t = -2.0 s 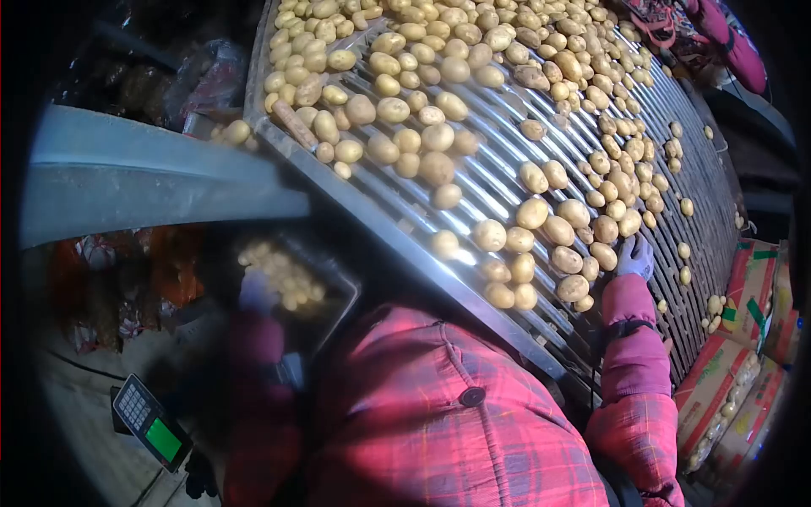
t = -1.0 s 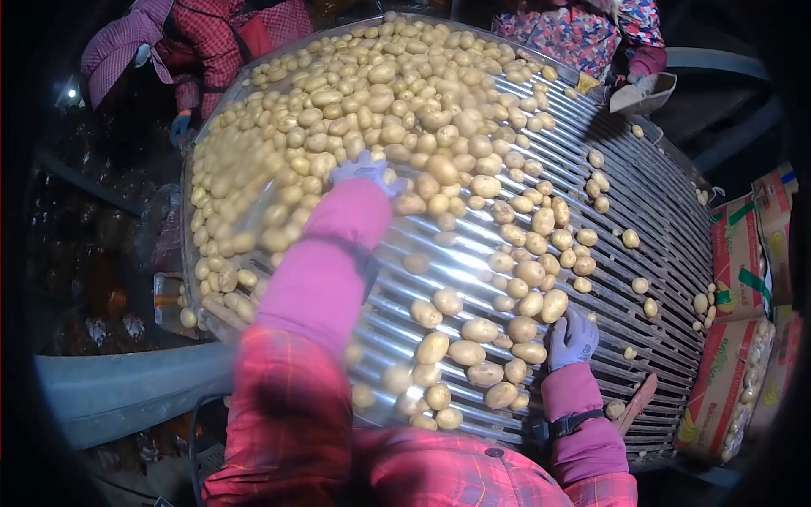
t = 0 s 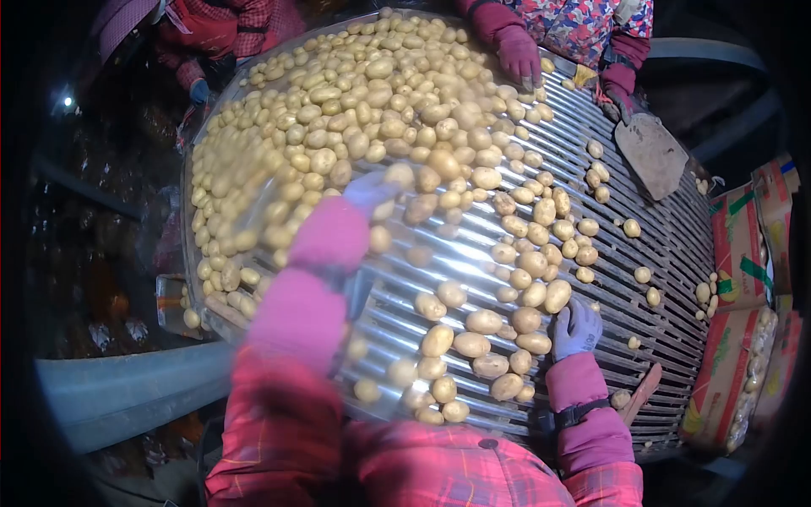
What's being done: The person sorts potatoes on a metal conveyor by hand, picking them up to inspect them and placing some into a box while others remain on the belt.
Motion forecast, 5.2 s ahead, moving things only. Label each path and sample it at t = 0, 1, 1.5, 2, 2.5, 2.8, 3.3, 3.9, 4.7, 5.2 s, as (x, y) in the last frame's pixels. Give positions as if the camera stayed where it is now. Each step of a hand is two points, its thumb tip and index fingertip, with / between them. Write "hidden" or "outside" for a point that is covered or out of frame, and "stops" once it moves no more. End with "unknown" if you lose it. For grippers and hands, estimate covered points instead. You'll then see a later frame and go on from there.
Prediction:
handful of yellow potatoes: (398, 179) (411, 220) (380, 272) (345, 329) (312, 385) (252, 451) hidden hidden hidden hidden
handful of yellow potatoes: hidden hidden hidden hidden hidden hidden hidden hidden (368, 224) (239, 236)
left hand: (403, 186)/(401, 180) (411, 207)/(438, 199) (450, 295)/(449, 264) (483, 226)/(482, 219) (316, 393)/(322, 374) (244, 440)/(253, 433) (273, 396)/(283, 374) (323, 166)/(308, 150) (374, 222)/(373, 202) (240, 225)/(241, 206)
right hand: (564, 312)/(571, 299) (564, 311)/(571, 299) (564, 310)/(572, 298) (564, 311)/(572, 301) (563, 309)/(570, 297) (569, 297)/(580, 285) (562, 305)/(573, 294) stops

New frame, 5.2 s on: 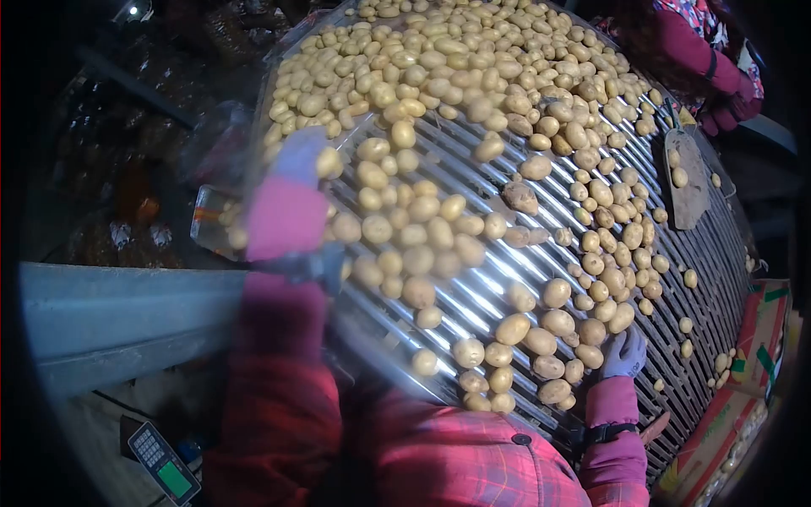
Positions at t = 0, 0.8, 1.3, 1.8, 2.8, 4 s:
handful of yellow potatoes: (328, 162) (359, 206) (303, 391) (237, 331) hidden hidden
left hand: (335, 150)/(339, 131) (365, 183)/(371, 169) (296, 384)/(319, 371) (224, 324)/(215, 319) (443, 200)/(438, 176) (488, 367)/(498, 341)

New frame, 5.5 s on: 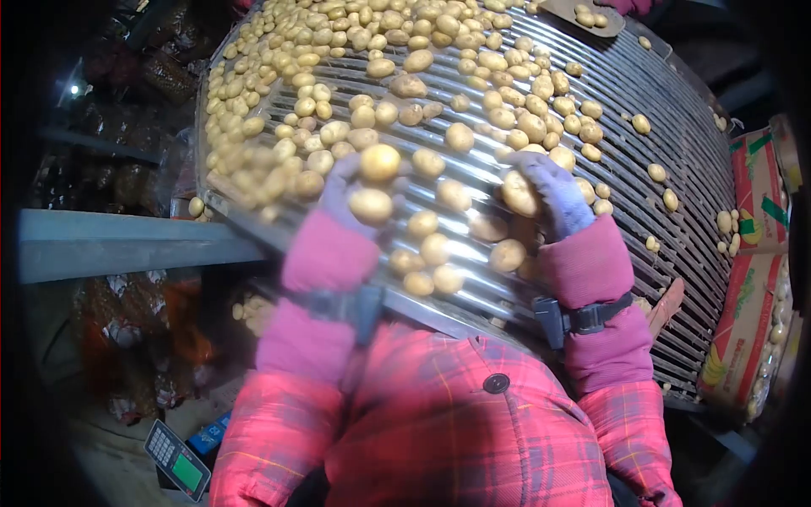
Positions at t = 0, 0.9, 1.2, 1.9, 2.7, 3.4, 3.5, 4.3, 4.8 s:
handful of yellow potatoes: (375, 184) (252, 330) hidden hidden hidden hidden hidden hidden hidden
large oval potato: (520, 193) (258, 296) hidden hidden hidden hidden hidden hidden hidden
large oval yellow potato: hidden hidden hidden hidden hidden (525, 142) (412, 209) (396, 255) (360, 247)
pale yellow potato: hidden hidden hidden hidden hidden hidden hidden (471, 168) (363, 212)
left hand: (356, 159)/(384, 155) (232, 311)/(259, 284) (230, 352)/(245, 344) (433, 314)/(435, 291) (399, 248)/(398, 221) (380, 206)/(397, 190) (401, 208)/(419, 188) (391, 217)/(415, 207) (339, 202)/(375, 201)
right hand: (524, 159)/(508, 158) (255, 327)/(239, 283) (315, 346)/(313, 323) (479, 267)/(503, 227) (478, 196)/(489, 160) (510, 150)/(521, 131) (532, 151)/(531, 132) (478, 162)/(450, 169) (513, 126)/(512, 106)

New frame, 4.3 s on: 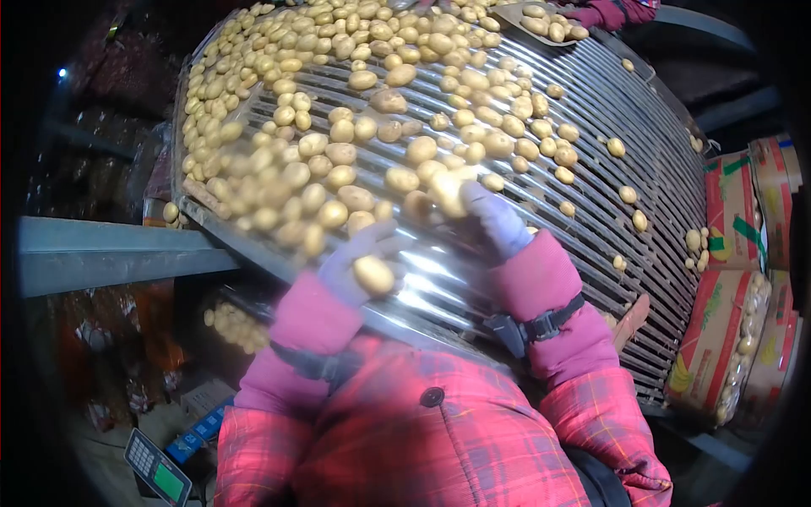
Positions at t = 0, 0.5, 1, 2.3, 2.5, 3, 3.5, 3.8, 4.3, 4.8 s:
large oval yellow potato: (373, 275) (337, 266) (336, 263) hidden hidden hidden hidden hidden hidden hidden
pale yellow potato: (449, 194) (340, 231) (335, 227) hidden hidden hidden hidden hidden hidden hidden
handful of oblong potatoes: hidden hidden hidden hidden hidden hidden hidden hidden (358, 215) (342, 220)
left hand: (368, 239)/(391, 227) (317, 220)/(353, 220) (309, 219)/(351, 205) (190, 312)/(202, 292) (234, 272)/(253, 250) (377, 257)/(374, 217) (379, 237)/(376, 215) (378, 235)/(376, 211) (353, 215)/(358, 201) (370, 222)/(376, 197)
right hand: (457, 190)/(428, 192) (491, 148)/(490, 127) (459, 192)/(448, 162) (491, 230)/(499, 206) (524, 208)/(536, 197) (573, 174)/(590, 168) (505, 148)/(510, 127) (484, 79)/(483, 77) (459, 71)/(465, 70) (494, 106)/(496, 84)

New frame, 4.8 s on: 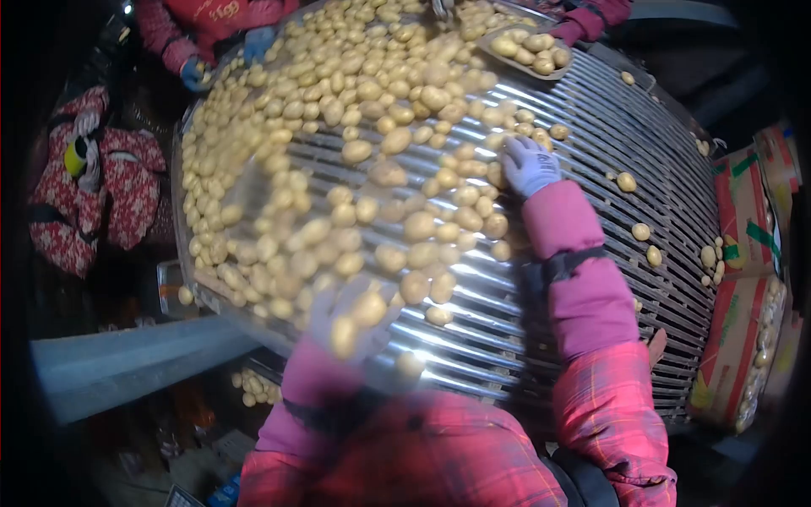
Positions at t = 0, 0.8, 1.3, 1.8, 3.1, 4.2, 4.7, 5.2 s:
handful of oblong potatoes: (356, 322) (336, 310) (334, 307) (335, 302) hidden hidden hidden hidden
handful of brownish potatoes: hidden hidden hidden hidden hidden (326, 331) (259, 408) (151, 340)
left hand: (383, 321)/(386, 294) (321, 281)/(354, 264) (302, 286)/(345, 266) (298, 283)/(338, 266) (233, 386)/(244, 377) (285, 315)/(322, 280) (228, 403)/(235, 387) (151, 354)/(152, 341)
right hand: (498, 167)/(497, 141) (408, 248)/(397, 217) (439, 155)/(451, 144) (371, 194)/(358, 173) (404, 189)/(398, 157) (347, 299)/(332, 265) (279, 383)/(256, 351) (310, 371)/(272, 358)

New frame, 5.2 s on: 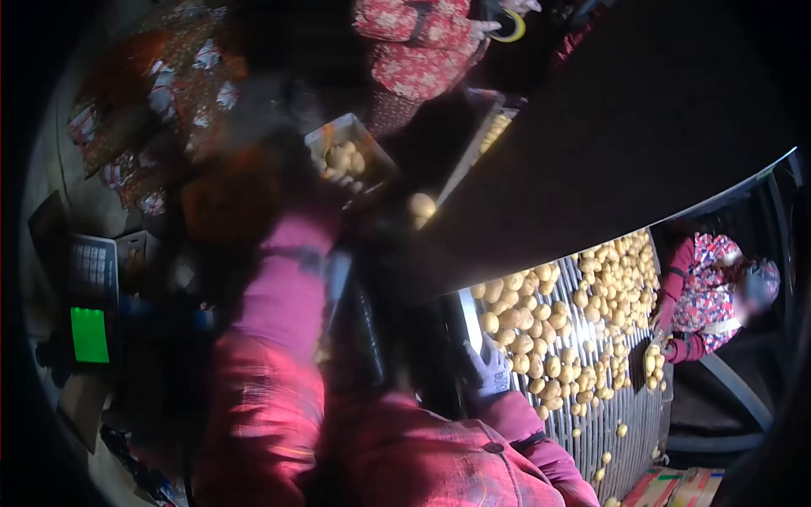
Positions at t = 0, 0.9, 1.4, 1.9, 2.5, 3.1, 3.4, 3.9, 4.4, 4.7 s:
round yellow potato: hidden hidden hidden hidden hidden hidden hidden (521, 306) (508, 322) (505, 322)
oblong yellow potato: hidden hidden hidden hidden hidden hidden hidden hidden (578, 257) (522, 298)
left hand: (318, 165)/(338, 163) (519, 399)/(544, 373) (534, 299)/(550, 273) (537, 358)/(558, 345) (546, 299)/(558, 285) (511, 333)/(518, 315) (510, 330)/(517, 314) (523, 292)/(526, 291) (513, 292)/(517, 299) (515, 279)/(521, 295)
right hand: (462, 374)/(465, 344) (543, 418)/(572, 401) (553, 339)/(578, 319) (592, 370)/(600, 369) (605, 304)/(610, 297) (606, 315)/(618, 308) (568, 273)/(577, 257) (574, 243)/(576, 238) (588, 257)/(583, 247) (550, 299)/(549, 282)

